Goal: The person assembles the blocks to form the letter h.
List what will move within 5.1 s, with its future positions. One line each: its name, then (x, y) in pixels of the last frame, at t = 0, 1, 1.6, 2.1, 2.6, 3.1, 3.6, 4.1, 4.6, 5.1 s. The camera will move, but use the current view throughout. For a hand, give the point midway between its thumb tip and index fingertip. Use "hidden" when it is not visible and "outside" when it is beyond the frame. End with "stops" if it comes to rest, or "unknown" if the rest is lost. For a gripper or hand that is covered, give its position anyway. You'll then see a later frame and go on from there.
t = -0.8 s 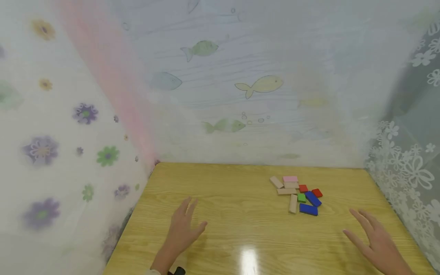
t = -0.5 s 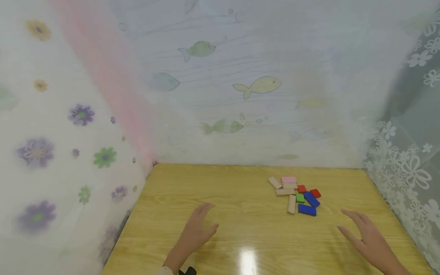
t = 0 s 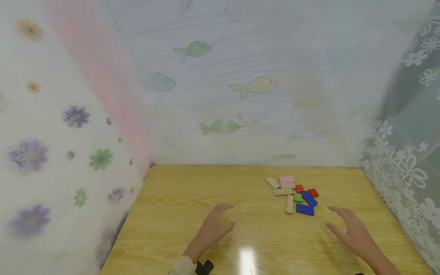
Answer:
long plain wooden block: (283, 192) (283, 192) (283, 192) (283, 192) (285, 191) (285, 193) (280, 197) (279, 200) (275, 203) (267, 207)
left hand: (233, 214) (250, 203) (259, 196) (271, 192) (278, 192) (280, 194) (279, 197) (278, 200) (274, 202) (267, 207)
right hand: (323, 214) (300, 205) (289, 201) (288, 199) (287, 202) (286, 203) stops

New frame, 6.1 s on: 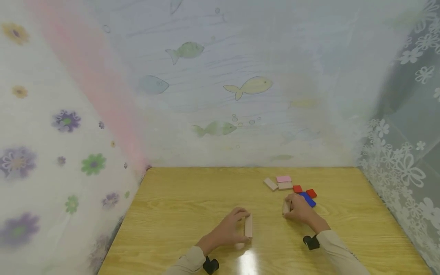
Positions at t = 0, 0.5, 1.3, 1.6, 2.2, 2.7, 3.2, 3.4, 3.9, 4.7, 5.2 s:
long plain wooden block: (248, 226) (238, 236) (229, 252) (228, 255) (227, 248) stops
long plain wooden block: (286, 207) (286, 207) (286, 207) (286, 207) (286, 207) (286, 207) (286, 208) (284, 208) (278, 205) (264, 206) (256, 208)
left hand: (249, 226) (238, 234) (230, 251) (229, 253) (227, 248) stops
right hand: (282, 207) (281, 207) (282, 207) (282, 207) (282, 208) (282, 208) (282, 208) (280, 208) (274, 204) (260, 205) (252, 207)

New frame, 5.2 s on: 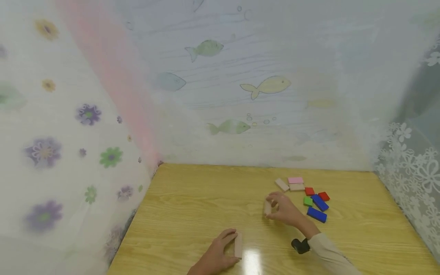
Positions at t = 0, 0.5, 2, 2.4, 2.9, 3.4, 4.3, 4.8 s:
long plain wooden block: (267, 208) (259, 210) (238, 223) stops
left hand: (237, 245) (237, 246) (238, 246) (238, 246) (236, 234) (239, 230) stops
right hand: (264, 207) (256, 209) (235, 221) (235, 221) (237, 217) (253, 214) (288, 202) (289, 196)

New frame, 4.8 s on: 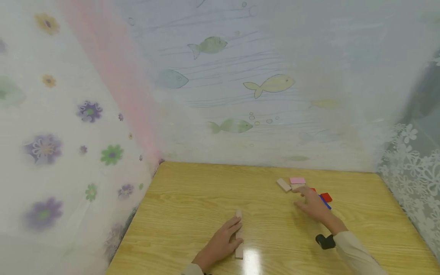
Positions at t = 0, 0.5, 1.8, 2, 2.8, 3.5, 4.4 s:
plain wooden block: (298, 186) (298, 188) (295, 188) (295, 188) (293, 186) (286, 190) (265, 191)
right hand: (291, 196) (292, 189) (294, 187) (294, 188) (291, 185) (283, 190) (261, 190)

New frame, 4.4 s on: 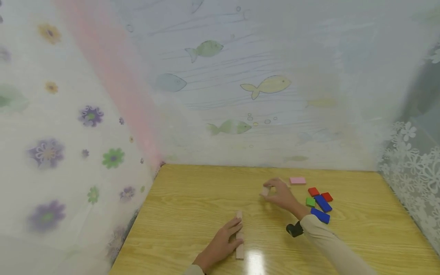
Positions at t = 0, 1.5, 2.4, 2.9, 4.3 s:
plain wooden block: (265, 192) (242, 201) (239, 205) stops
right hand: (261, 191) (238, 200) (237, 204) (237, 203) (257, 188)

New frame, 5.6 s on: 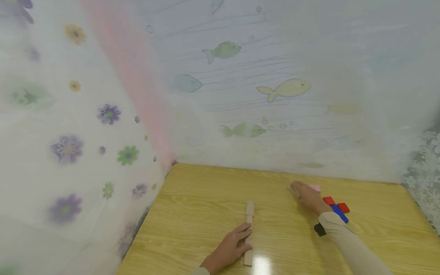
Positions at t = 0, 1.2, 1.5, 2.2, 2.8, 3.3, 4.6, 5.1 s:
plain wooden block: (294, 192) (291, 195) (290, 195) (287, 192) (277, 191) (271, 191) (258, 192) (254, 194)
right hand: (290, 188) (286, 196) (286, 195) (282, 190) (273, 190) (267, 190) (255, 191) (250, 192)

